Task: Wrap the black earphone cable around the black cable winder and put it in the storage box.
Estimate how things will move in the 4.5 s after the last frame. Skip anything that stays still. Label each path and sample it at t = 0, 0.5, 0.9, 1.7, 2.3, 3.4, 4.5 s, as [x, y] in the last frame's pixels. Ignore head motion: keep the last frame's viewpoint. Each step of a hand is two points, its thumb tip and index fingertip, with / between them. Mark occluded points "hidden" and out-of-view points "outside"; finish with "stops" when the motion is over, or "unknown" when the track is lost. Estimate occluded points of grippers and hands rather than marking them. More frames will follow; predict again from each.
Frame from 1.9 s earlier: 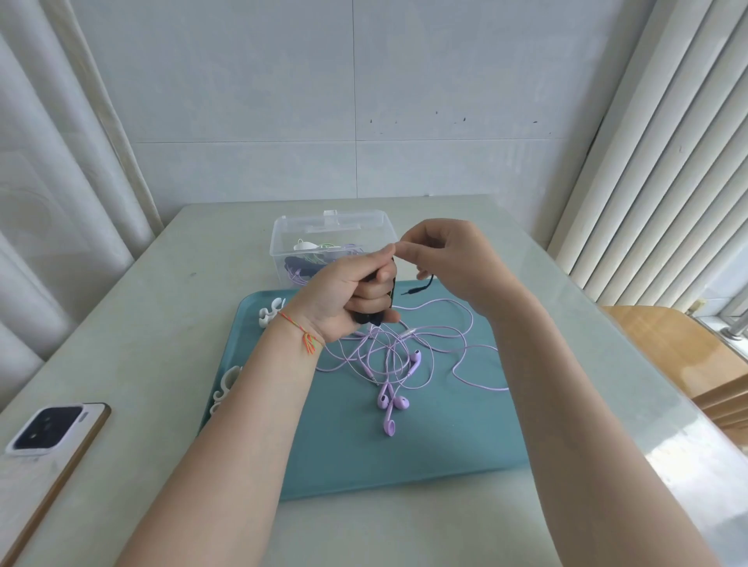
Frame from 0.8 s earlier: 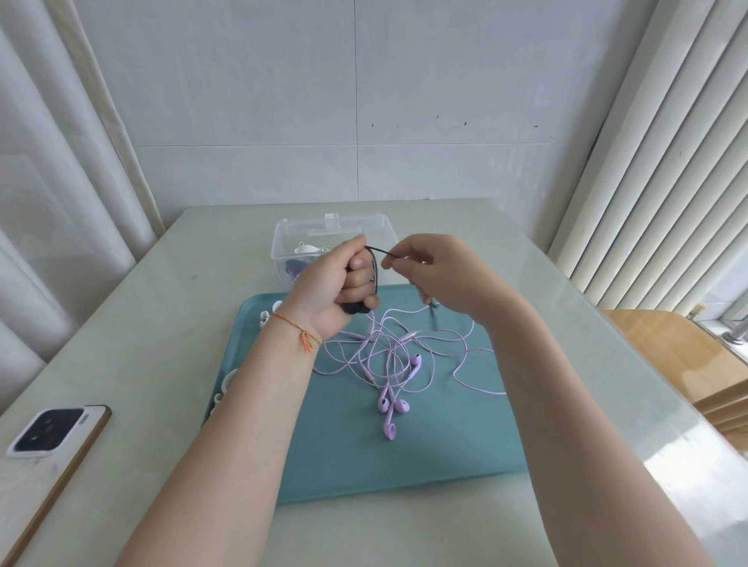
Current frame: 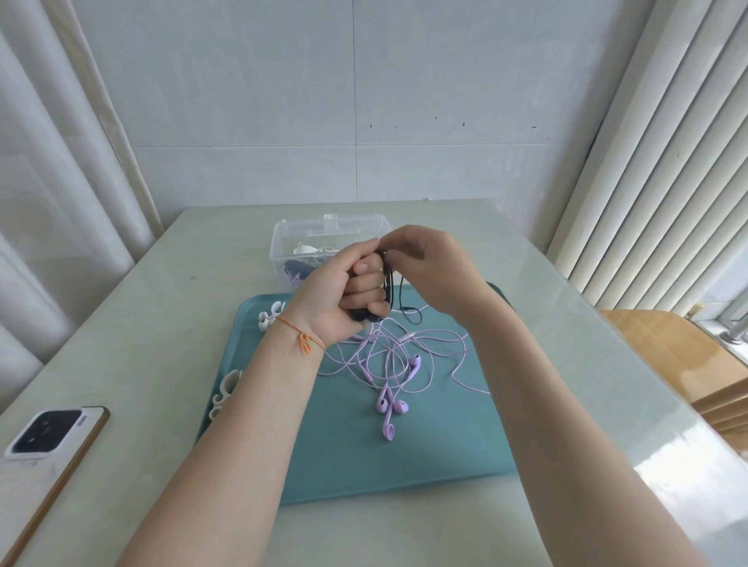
black earphones: [381, 292] [378, 270] [361, 258] [367, 292] [381, 285] [386, 290] [324, 342]
left hand: [381, 242]/[359, 270] [361, 225]/[371, 232] [339, 225]/[366, 223] [377, 256]/[389, 283] [373, 247]/[356, 272] [371, 246]/[373, 252] [262, 380]/[262, 362]
right hand: [392, 255]/[376, 250] [394, 278]/[396, 300] [376, 294]/[369, 309] [391, 259]/[390, 268] [401, 258]/[380, 256] [392, 244]/[376, 248] [350, 315]/[337, 321]

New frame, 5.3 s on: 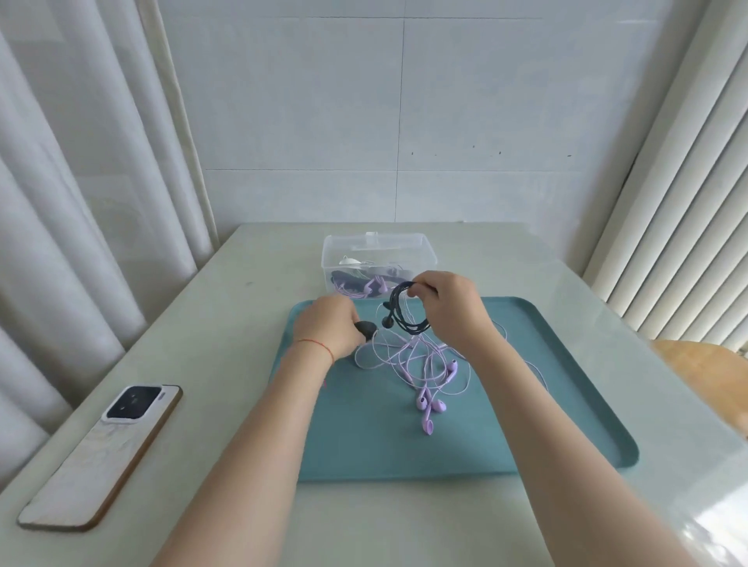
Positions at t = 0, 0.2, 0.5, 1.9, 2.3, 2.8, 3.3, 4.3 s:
black earphones: [406, 309] [414, 303] [415, 295] [402, 277] [407, 275] [401, 279] [404, 266] [418, 290]
black cable winder: [365, 330] [338, 293] [382, 291] [384, 288] [381, 284] [381, 285] [385, 278] [387, 290]
left hand: [358, 331]/[349, 330] [347, 289]/[334, 287] [399, 271]/[400, 280] [399, 236]/[404, 272] [396, 250]/[395, 264] [405, 238]/[397, 270] [390, 257]/[396, 258] [427, 264]/[408, 276]
right hand: [422, 283]/[412, 294] [423, 276]/[415, 286] [418, 268]/[408, 279] [407, 244]/[396, 245] [413, 243]/[405, 248] [407, 236]/[399, 242] [416, 232]/[408, 237] [423, 254]/[408, 264]

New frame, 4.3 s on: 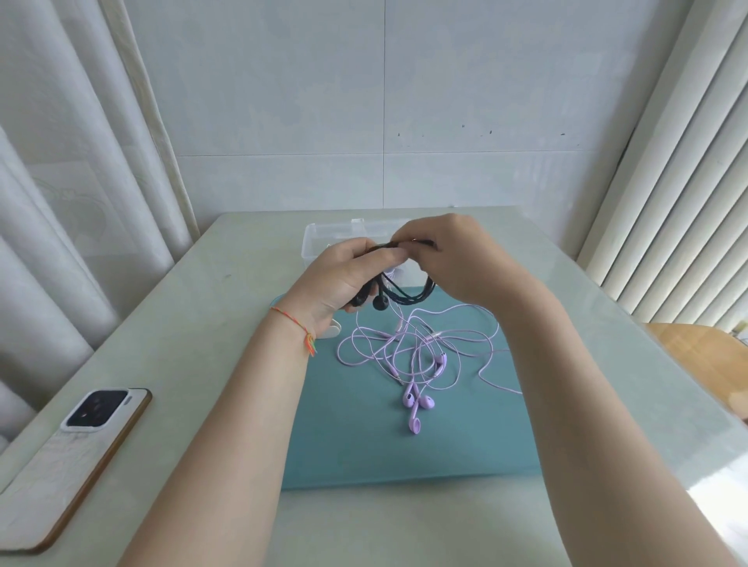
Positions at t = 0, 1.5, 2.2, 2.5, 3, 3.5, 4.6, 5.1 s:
black earphones: [402, 279] [384, 275] [382, 265] [380, 267] [375, 272] [396, 291] [401, 272] [392, 290]
black cable winder: [368, 281] [379, 261] [376, 253] [375, 258] [376, 266] [396, 281] [399, 270] [387, 272]
left hand: [410, 251]/[391, 265] [365, 243]/[370, 248] [359, 240]/[364, 247] [358, 239]/[364, 249] [354, 243]/[351, 231] [388, 285]/[393, 271] [399, 270]/[376, 275] [385, 263]/[369, 265]
right hand: [406, 241]/[391, 252] [408, 251]/[385, 258] [409, 244]/[397, 247] [408, 246]/[399, 251] [406, 259]/[391, 271] [418, 266]/[405, 282] [418, 254]/[400, 265] [403, 265]/[385, 278]

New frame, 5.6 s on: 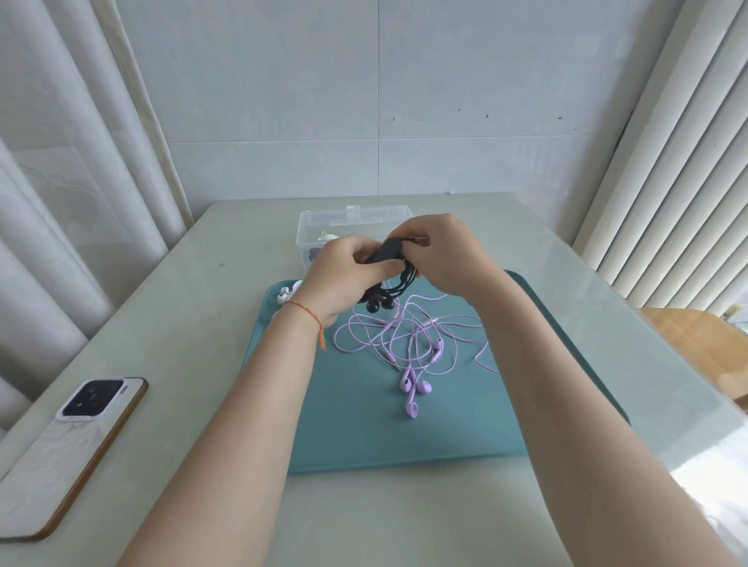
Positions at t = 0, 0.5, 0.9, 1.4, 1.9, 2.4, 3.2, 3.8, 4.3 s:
black earphones: [389, 282] [383, 268] [367, 249] [359, 263] [351, 260] [354, 264] [377, 265] [385, 263] [380, 251]
black cable winder: [385, 257] [375, 245] [353, 262] [360, 272] [361, 263] [369, 265] [369, 258] [368, 251] [361, 248]
left hand: [402, 265]/[396, 254] [388, 249]/[389, 245] [366, 228]/[378, 236] [375, 252]/[391, 257] [366, 240]/[389, 257] [368, 222]/[390, 258] [367, 228]/[383, 248] [377, 234]/[380, 241] [371, 229]/[373, 240]
right hand: [409, 246]/[384, 248] [397, 235]/[386, 226] [418, 252]/[385, 236] [389, 242]/[391, 241] [389, 251]/[388, 246] [396, 236]/[393, 243] [390, 226]/[385, 239] [393, 259]/[387, 243] [368, 265]/[369, 249]

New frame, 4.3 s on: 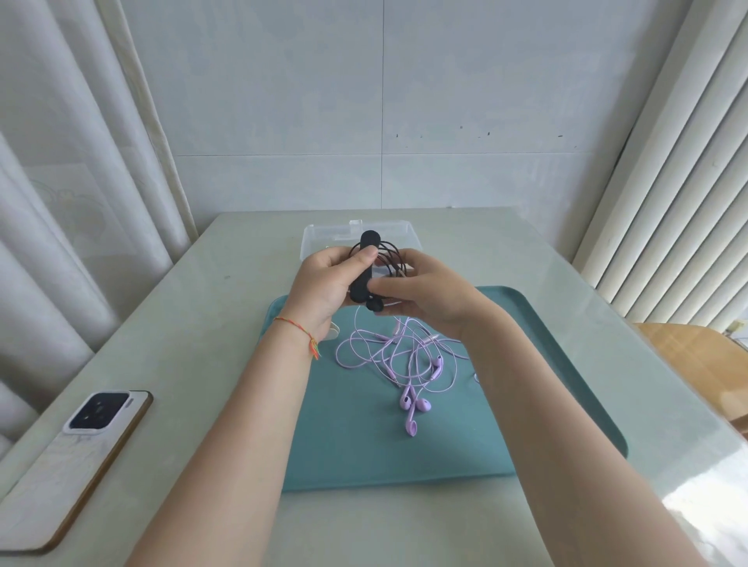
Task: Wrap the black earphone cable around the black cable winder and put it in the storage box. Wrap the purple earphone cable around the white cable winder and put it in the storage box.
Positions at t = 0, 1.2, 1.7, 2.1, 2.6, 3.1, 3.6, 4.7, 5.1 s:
black earphones: [382, 271] [398, 240] [398, 247] [388, 233] [377, 238] [382, 245] [387, 253] stops
black cable winder: [363, 268] [371, 240] [377, 240] [370, 239] [379, 237] [384, 249] [389, 261] stops
purple earphones: [410, 360] [410, 360] [410, 360] [410, 360] [410, 360] [410, 360] [410, 360] [412, 371] [439, 367]
left hand: [373, 249]/[376, 259] [387, 219]/[381, 233] [385, 220]/[384, 239] [374, 222]/[373, 238] [332, 242]/[329, 229] [334, 242]/[329, 233] [327, 235]/[328, 231] [365, 352]/[374, 339] [349, 314]/[364, 310]
right hand: [371, 284]/[372, 268] [396, 238]/[400, 219] [405, 232]/[402, 236] [395, 216]/[393, 221] [379, 212]/[378, 218] [388, 229]/[380, 234] [359, 222]/[378, 246] [411, 350]/[398, 341] [446, 313]/[440, 307]

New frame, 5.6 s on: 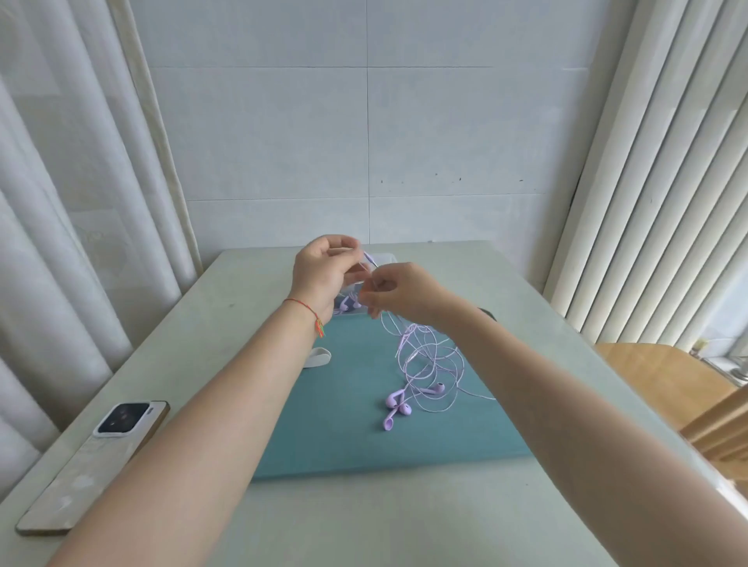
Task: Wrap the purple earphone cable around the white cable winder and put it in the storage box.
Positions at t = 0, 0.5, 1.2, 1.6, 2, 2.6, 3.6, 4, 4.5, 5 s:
purple earphones: [420, 359] [412, 368] [431, 356] [421, 355] [427, 359] [422, 367] [440, 357] [437, 337] [435, 338] [436, 301]
left hand: [358, 258]/[355, 249] [328, 261]/[330, 252] [310, 263]/[314, 254] [393, 245]/[402, 258] [428, 285]/[434, 299] [350, 242]/[361, 256] [342, 261]/[355, 280] [383, 256]/[403, 278] [431, 314]/[425, 316] [435, 258]/[429, 266]
right hand: [362, 296]/[368, 302] [400, 303]/[391, 300] [425, 303]/[427, 309] [393, 236]/[383, 247] [415, 221]/[405, 233] [396, 318]/[383, 322] [484, 218]/[454, 274] [450, 185]/[431, 234] [467, 172]/[444, 203] [450, 249]/[443, 266]

